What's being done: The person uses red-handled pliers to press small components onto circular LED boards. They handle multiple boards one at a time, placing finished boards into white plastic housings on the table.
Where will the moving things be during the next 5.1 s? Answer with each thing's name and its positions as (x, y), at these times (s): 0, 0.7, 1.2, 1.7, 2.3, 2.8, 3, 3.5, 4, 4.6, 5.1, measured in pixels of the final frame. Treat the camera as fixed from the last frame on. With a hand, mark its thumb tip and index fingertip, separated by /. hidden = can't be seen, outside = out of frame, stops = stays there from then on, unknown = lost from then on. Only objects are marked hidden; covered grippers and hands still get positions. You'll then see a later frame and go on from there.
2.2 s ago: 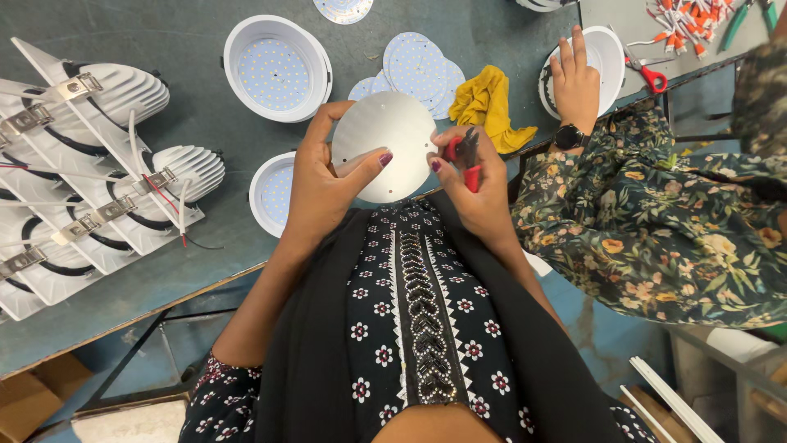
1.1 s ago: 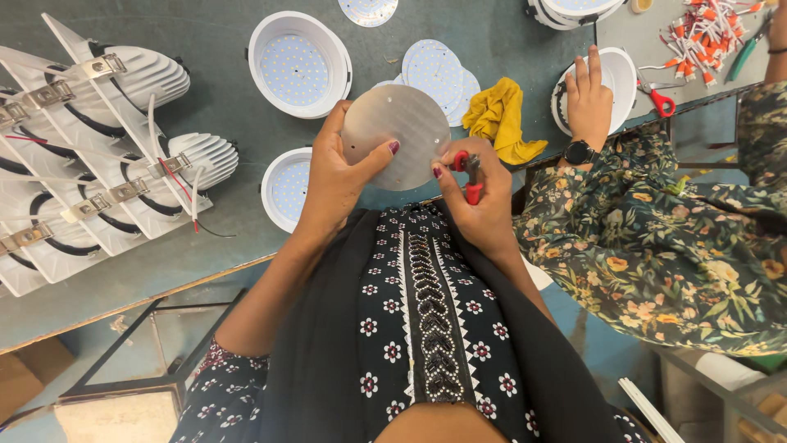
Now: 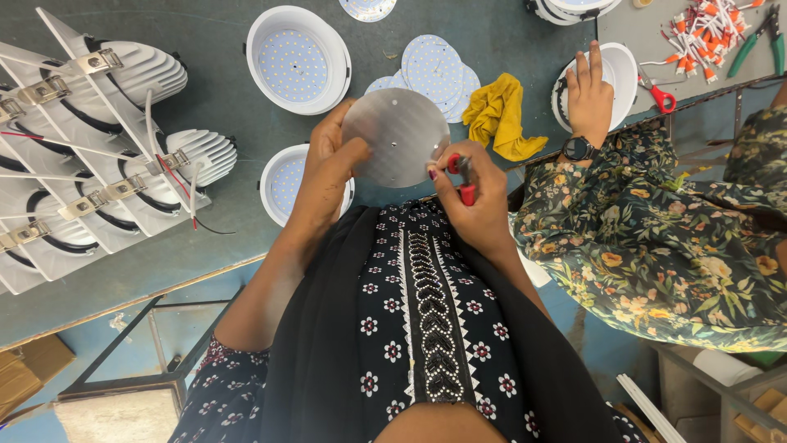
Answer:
red-handled pliers: (464, 176) (461, 182) (462, 169) (433, 191) (434, 194) (432, 193) (436, 188) (481, 139) (479, 137) (481, 136) (472, 142)
round LED board: (395, 138) (404, 140) (395, 93) (407, 97) (422, 114) (430, 132) (438, 142) (407, 107) (408, 114) (412, 98) (407, 109)
left hand: (374, 147)/(384, 113) (346, 101)/(402, 117) (397, 128)/(302, 43) (397, 135)/(326, 77) (408, 146)/(379, 111) (405, 159)/(409, 128) (404, 160)/(401, 124) (392, 138)/(386, 101) (398, 150)/(399, 130) (400, 139)/(394, 110) (386, 121)/(393, 101)
right hand: (434, 172)/(443, 165) (452, 165)/(451, 153) (441, 174)/(438, 169) (424, 200)/(416, 206) (425, 194)/(424, 208) (425, 197)/(427, 208) (429, 189)/(436, 190) (461, 141)/(460, 136) (453, 140)/(454, 140) stops

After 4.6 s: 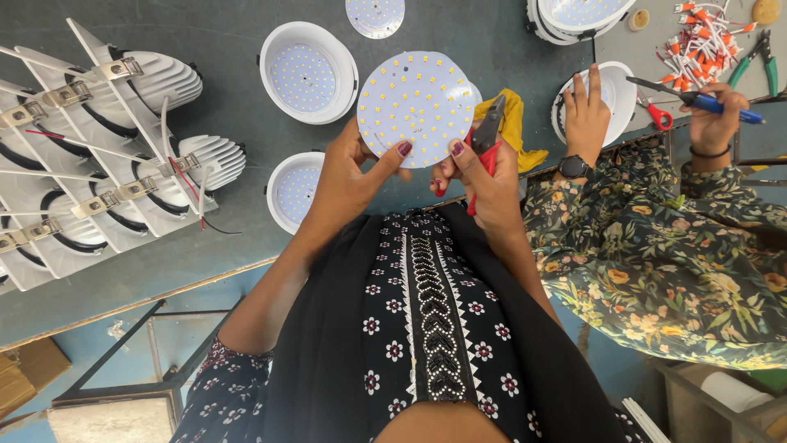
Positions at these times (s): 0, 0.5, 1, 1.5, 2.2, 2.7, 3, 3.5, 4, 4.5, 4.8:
red-handled pliers: (482, 148) (474, 154) (458, 165) (457, 166) (448, 169) (478, 149) (444, 162) (460, 166) (446, 198) (443, 202) (441, 204)
round LED board: (416, 110) (411, 121) (391, 152) (390, 153) (391, 163) (419, 121) (394, 92) (387, 162) (378, 185) (370, 188) (368, 190)
left hand: (404, 149)/(398, 121) (391, 131)/(397, 112) (381, 157)/(406, 136) (374, 148)/(395, 132) (406, 146)/(409, 135) (339, 101)/(378, 100) (388, 122)/(373, 96) (381, 149)/(390, 132) (381, 171)/(399, 151) (376, 172)/(389, 157) (375, 172)/(387, 157)
right hand: (459, 146)/(456, 145) (455, 149)/(453, 148) (439, 170)/(436, 171) (437, 172)/(434, 170) (431, 178)/(434, 178) (451, 148)/(450, 145) (447, 149)/(441, 149) (442, 176)/(432, 176) (437, 200)/(425, 211) (425, 210)/(423, 219) (423, 212)/(420, 219)

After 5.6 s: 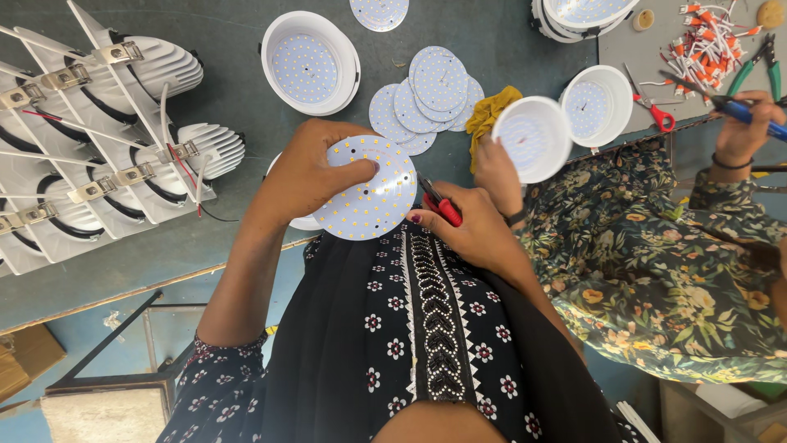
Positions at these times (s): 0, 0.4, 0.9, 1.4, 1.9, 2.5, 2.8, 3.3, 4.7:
red-handled pliers: (441, 206) (461, 180) (468, 172) (454, 188) (442, 197) (439, 203) stops
round LED board: (365, 187) (369, 183) (402, 146) (369, 178) (370, 186) (366, 194) stops
left hand: (371, 168)/(380, 150) (372, 163)/(384, 147) (348, 101)/(388, 115) (371, 171)/(383, 145) (379, 180)/(390, 159) (377, 185)/(384, 170) stops
right hand: (417, 217)/(435, 209) (440, 186)/(434, 202) (449, 173)/(447, 166) (430, 193)/(422, 198) (426, 207)/(421, 211) (415, 214)/(415, 211) (413, 218)/(427, 212) (412, 217)/(426, 211) (414, 212)/(426, 216)

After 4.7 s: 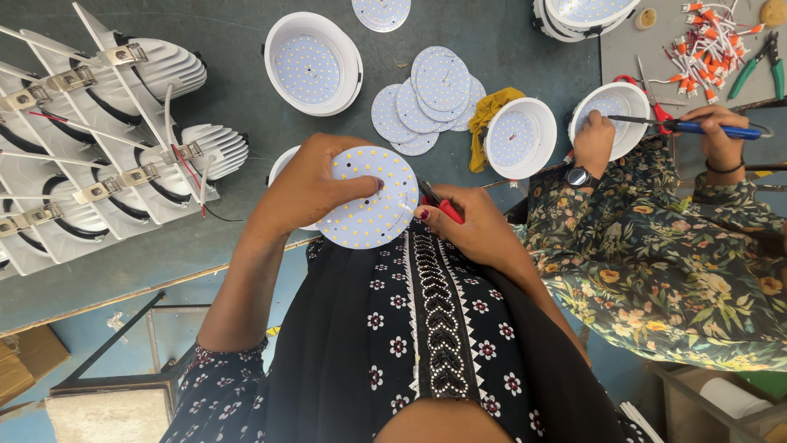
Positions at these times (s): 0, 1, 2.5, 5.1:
red-handled pliers: (440, 204) (468, 177) (448, 207) (457, 186)
round LED board: (366, 197) (391, 162) (374, 211) hidden
left hand: (377, 187)/(383, 172) (367, 97)/(408, 125) (390, 210)/(407, 199) unknown
right hand: (417, 211)/(428, 216) (451, 173)/(453, 162) (433, 218)/(438, 213) (445, 207)/(433, 183)

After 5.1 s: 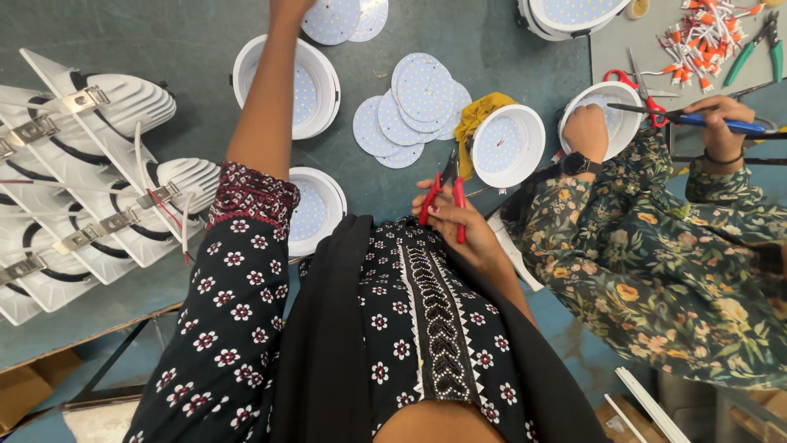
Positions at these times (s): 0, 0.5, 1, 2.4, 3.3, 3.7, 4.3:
red-handled pliers: (448, 188) (447, 183) (452, 156) (433, 154) (450, 127) (447, 130) (438, 68)
round LED board: (365, 12) (364, 12) outside (392, 128) (389, 137) (384, 136) (394, 62)
right hand: (436, 211)/(423, 186) (426, 195)/(414, 172) (442, 173)/(436, 168) (427, 182)/(430, 180) (423, 149)/(422, 137) (423, 146)/(424, 133) (387, 38)/(394, 37)

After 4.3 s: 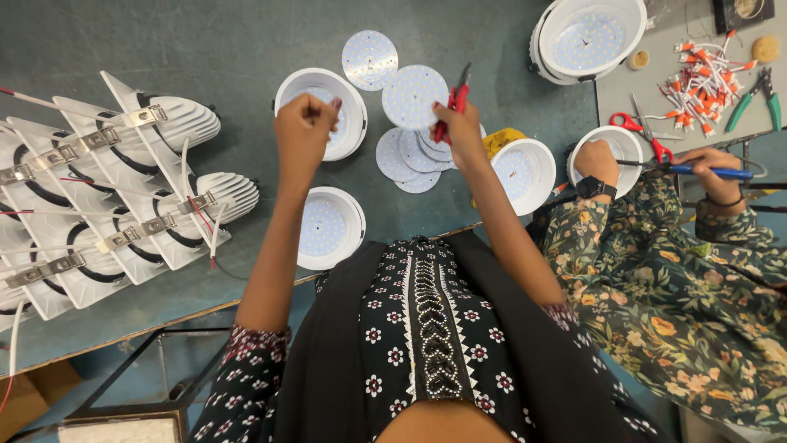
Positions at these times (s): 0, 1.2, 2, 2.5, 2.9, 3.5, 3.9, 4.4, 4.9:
red-handled pliers: (455, 105) (507, 190) (498, 178) (475, 104) (421, 36) (434, 40) (442, 45) (435, 107) (462, 199)
round LED board: (370, 60) (370, 60) (370, 60) (370, 60) (372, 56) (375, 11) outside (348, 103) (356, 157)
round LED board: (416, 97) (381, 57) (381, 57) (381, 57) (387, 60) (394, 36) (407, 15) (376, 46) (376, 46)
left hand: (355, 79)/(347, 101) (454, 129)/(427, 71) (338, 20)/(331, 21) (339, 28)/(337, 25) (371, 55)/(350, 31) outside/(392, 2) outside (380, 89)/(385, 84) (399, 141)/(408, 131)
right hand: (410, 77)/(417, 77) (491, 170)/(482, 158) (481, 165)/(471, 157) (435, 85)/(437, 80) (385, 45)/(402, 21) (374, 22)/(385, 19) (406, 16)/(412, 15) (416, 116)/(407, 118) (456, 216)/(446, 221)

